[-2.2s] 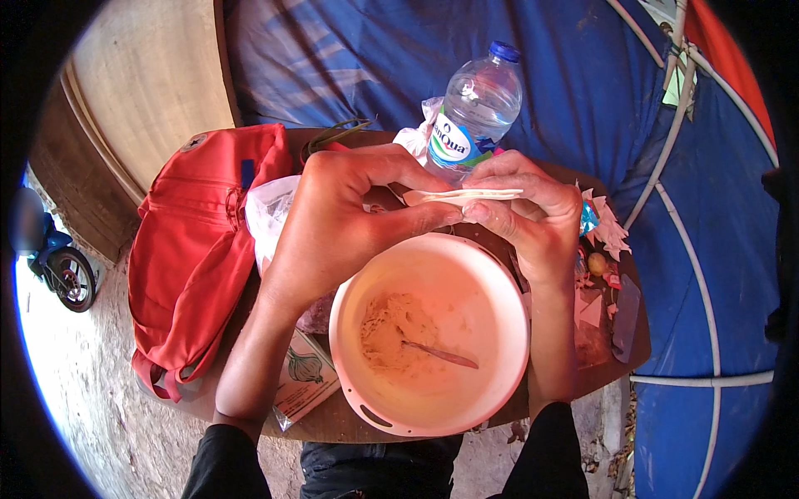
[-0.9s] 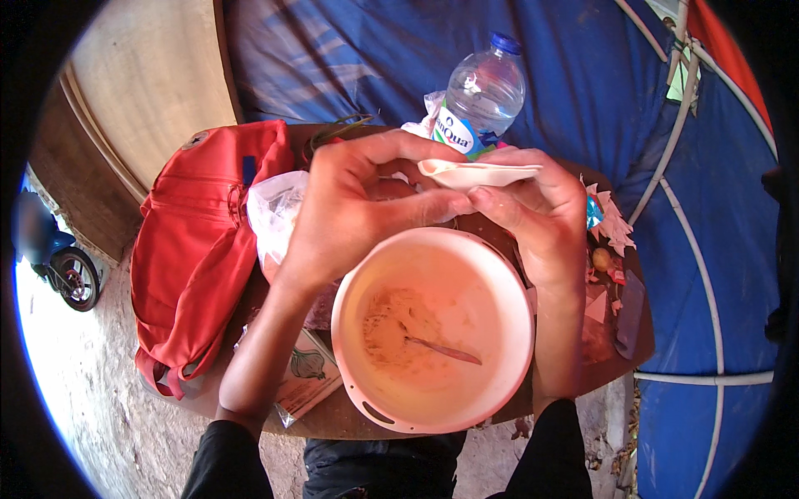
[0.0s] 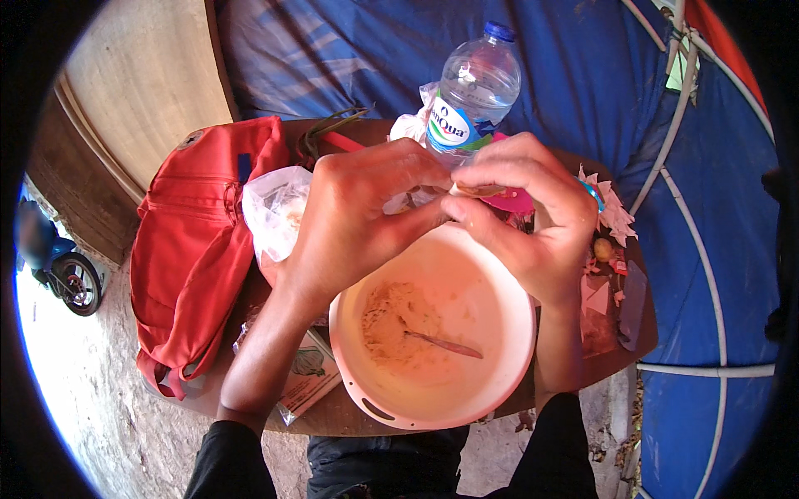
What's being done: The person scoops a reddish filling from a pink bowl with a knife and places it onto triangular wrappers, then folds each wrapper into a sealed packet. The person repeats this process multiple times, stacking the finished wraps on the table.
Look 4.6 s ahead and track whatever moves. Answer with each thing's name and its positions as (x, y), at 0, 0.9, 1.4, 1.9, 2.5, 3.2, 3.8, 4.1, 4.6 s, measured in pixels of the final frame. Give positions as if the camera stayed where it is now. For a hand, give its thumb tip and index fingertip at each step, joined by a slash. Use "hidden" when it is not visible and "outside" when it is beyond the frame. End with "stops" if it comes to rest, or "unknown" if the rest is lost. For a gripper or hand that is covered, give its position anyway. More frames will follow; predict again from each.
triangular dough wrapper: (464, 190) (454, 183) (458, 184) (458, 172) (455, 180) (458, 185) (448, 153) (445, 155) (460, 168)
left hand: (449, 199)/(446, 177) (444, 197)/(449, 169) (447, 198)/(450, 179) (450, 187)/(452, 168) (438, 189)/(447, 165) (440, 190)/(448, 166) (424, 147)/(433, 152) (418, 148)/(431, 151) (433, 164)/(436, 155)
right hand: (457, 208)/(467, 175) (467, 201)/(471, 176) (471, 200)/(472, 179) (467, 202)/(470, 176) (471, 197)/(481, 178) (470, 199)/(474, 177) (476, 170)/(470, 142) (447, 197)/(453, 131) (457, 205)/(463, 128)

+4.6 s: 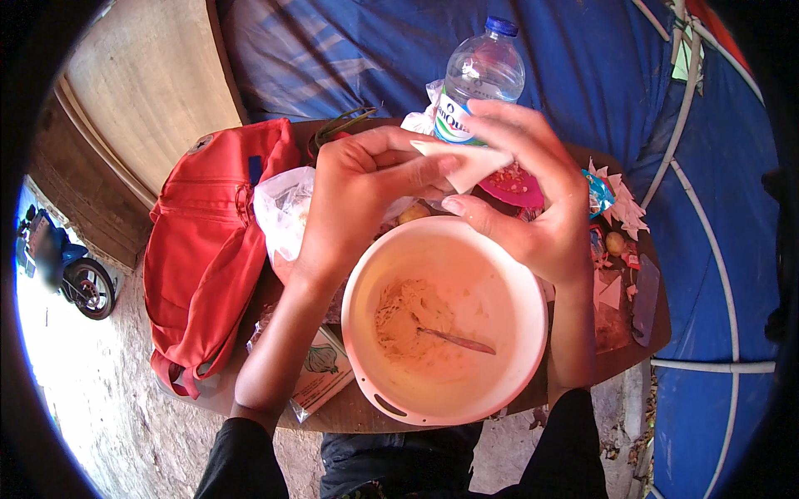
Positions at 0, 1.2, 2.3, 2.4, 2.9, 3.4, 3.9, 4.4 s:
triangular dough wrapper: (467, 163) (681, 220) hidden hidden hidden hidden hidden hidden
triangular dough wrapper: (611, 294) (611, 294) (603, 291) (604, 290) (611, 246) (469, 219) (468, 181) (415, 156)
left hand: (440, 161)/(443, 151) (403, 135)/(412, 161) (395, 130)/(383, 180) (398, 129)/(385, 179) (463, 195)/(459, 202) (474, 219)/(469, 220) (455, 174)/(451, 173) (408, 141)/(432, 146)
right hand: (465, 200)/(467, 124) (687, 230)/(681, 219) (608, 291)/(617, 299) (607, 293)/(616, 302) (624, 250)/(622, 247) (544, 206)/(525, 203) (483, 346)/(492, 329) (560, 284)/(568, 285)

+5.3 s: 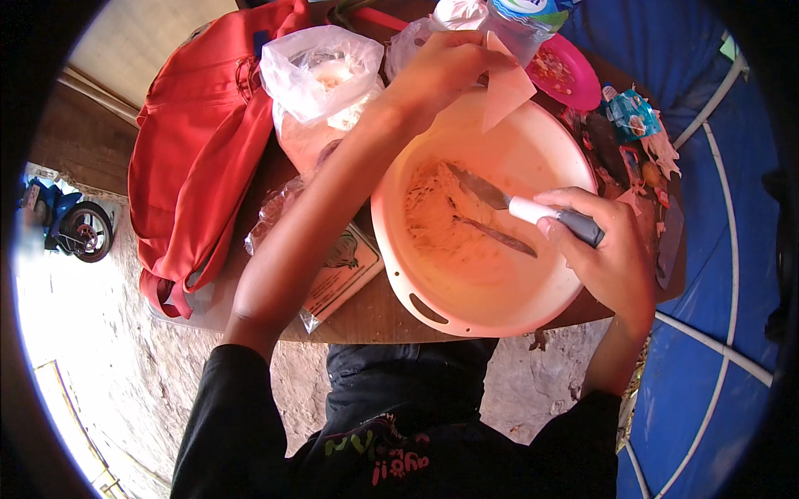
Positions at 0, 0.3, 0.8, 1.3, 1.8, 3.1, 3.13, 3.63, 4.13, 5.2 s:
triangular dough wrapper: (507, 85) (505, 84) (502, 82) (494, 56) (511, 42) outside outside (511, 28) (500, 51) (500, 15)
knife with white and grey handle: (527, 210) (523, 211) (496, 216) (537, 219) (651, 129) (648, 86) (648, 87) (524, 166) (501, 181) (646, 100)
left hand: (507, 61)/(517, 67) (504, 61)/(518, 69) (504, 59)/(508, 65) (487, 35)/(492, 43) (487, 5)/(509, 21) outside outside (465, 8)/(498, 15) (467, 36)/(491, 40) (459, 1)/(491, 7)
right hand: (550, 226)/(545, 201) (545, 217)/(535, 201) (521, 214)/(499, 204) (575, 221)/(544, 211) (684, 160)/(648, 137) (665, 134)/(668, 100) (668, 135)/(671, 101) (546, 163)/(542, 148) (517, 172)/(505, 178) (657, 131)/(631, 110)

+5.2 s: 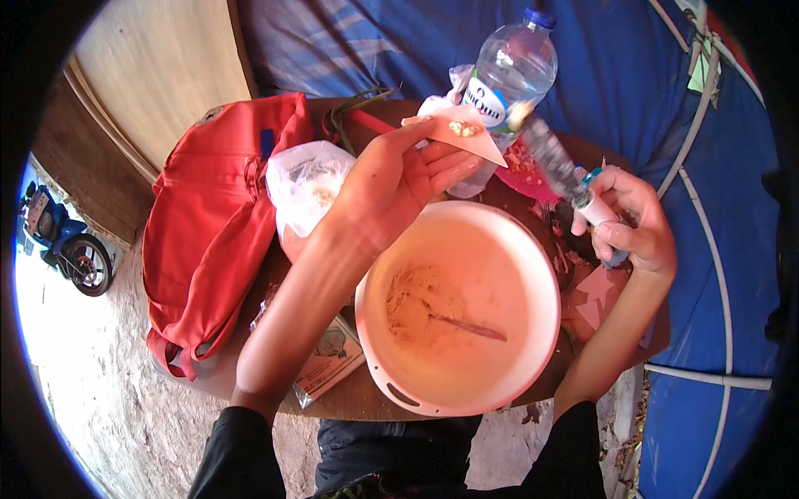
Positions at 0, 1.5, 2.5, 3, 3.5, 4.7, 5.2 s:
triangular dough wrapper: (464, 131) (439, 85) (465, 116) (458, 120) (454, 156) (447, 134) (452, 147)
knife with white and grey handle: (584, 200) (568, 222) (465, 295) (476, 279) (567, 187) (595, 164) (535, 177)
left hand: (429, 122)/(457, 122) (396, 78)/(438, 79) (427, 98)/(454, 104) (419, 88)/(446, 93) (437, 118)/(455, 121) (423, 116)/(448, 115) (435, 127)/(460, 123)
right hand: (597, 223)/(576, 206) (573, 253)/(573, 222) (483, 299)/(472, 287) (501, 281)/(485, 274) (591, 207)/(574, 186) (568, 188)/(576, 180) (545, 189)/(536, 175)

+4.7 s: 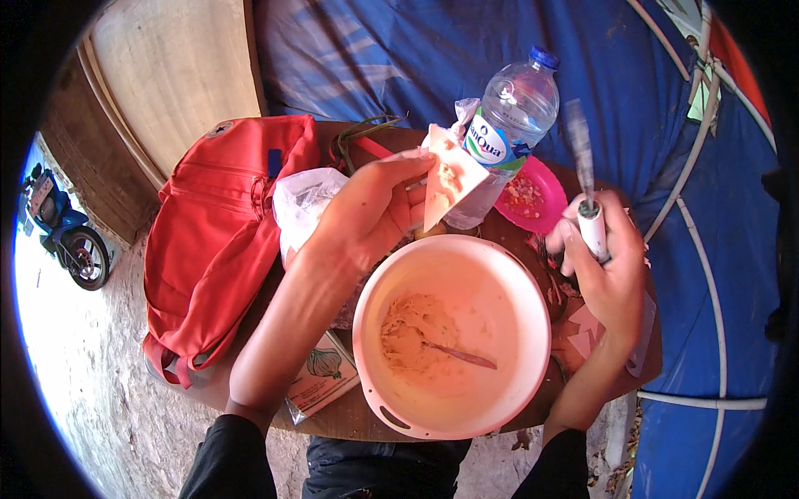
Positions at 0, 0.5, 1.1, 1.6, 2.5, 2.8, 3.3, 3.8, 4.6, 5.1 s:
triangular dough wrapper: (449, 175) (453, 188) (471, 183) (469, 188) (466, 194) (463, 187) (483, 226) (476, 234) (463, 177) (467, 180)
knife with white and grey handle: (588, 206) (530, 218) (534, 211) (541, 211) (560, 225) (584, 223) (550, 217) (552, 215) (543, 241) (565, 304)
left hand: (428, 156)/(451, 156) (438, 168)/(462, 164) (458, 175)/(488, 159) (459, 185)/(481, 157) (454, 189)/(483, 164) (448, 184)/(472, 167) (473, 216)/(503, 193) (475, 222)/(504, 208) (452, 190)/(473, 158) (452, 188)/(476, 161)
right hand: (562, 229)/(570, 221) (540, 229)/(532, 215) (538, 228)/(539, 204) (544, 228)/(548, 206) (565, 240)/(565, 224) (584, 235)/(585, 218) (555, 234)/(557, 209) (561, 226)/(557, 204) (556, 251)/(548, 227) (563, 315)/(565, 302)

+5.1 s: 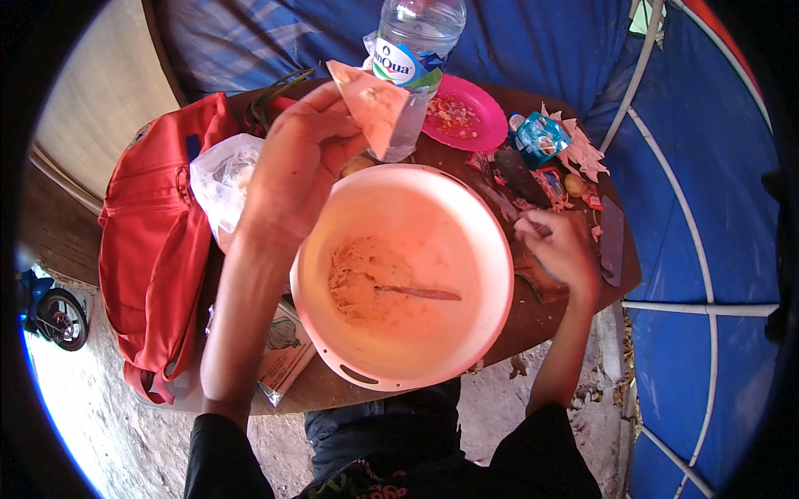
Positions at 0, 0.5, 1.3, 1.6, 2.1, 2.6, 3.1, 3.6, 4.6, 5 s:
triangular dough wrapper: (372, 104) (398, 114) (398, 112) (397, 108) (422, 147) (407, 88) (395, 140) (414, 82) (421, 78) (435, 84)
left hand: (356, 115)/(380, 82) (369, 101)/(399, 87) (370, 97)/(405, 97) (395, 119)/(415, 102) (409, 145)/(404, 86) (392, 97)/(386, 61) (393, 150)/(400, 111) (401, 130)/(408, 84) (387, 97)/(396, 89) (395, 108)/(402, 95)
right hand: (522, 231)/(521, 218) (492, 162)/(497, 136) (426, 119)/(431, 104) (424, 115)/(430, 105) (425, 126)/(423, 114) (412, 142)/(425, 103) (428, 166)/(448, 124) (446, 114)/(422, 111) (418, 114)/(405, 102) (422, 123)/(411, 107)

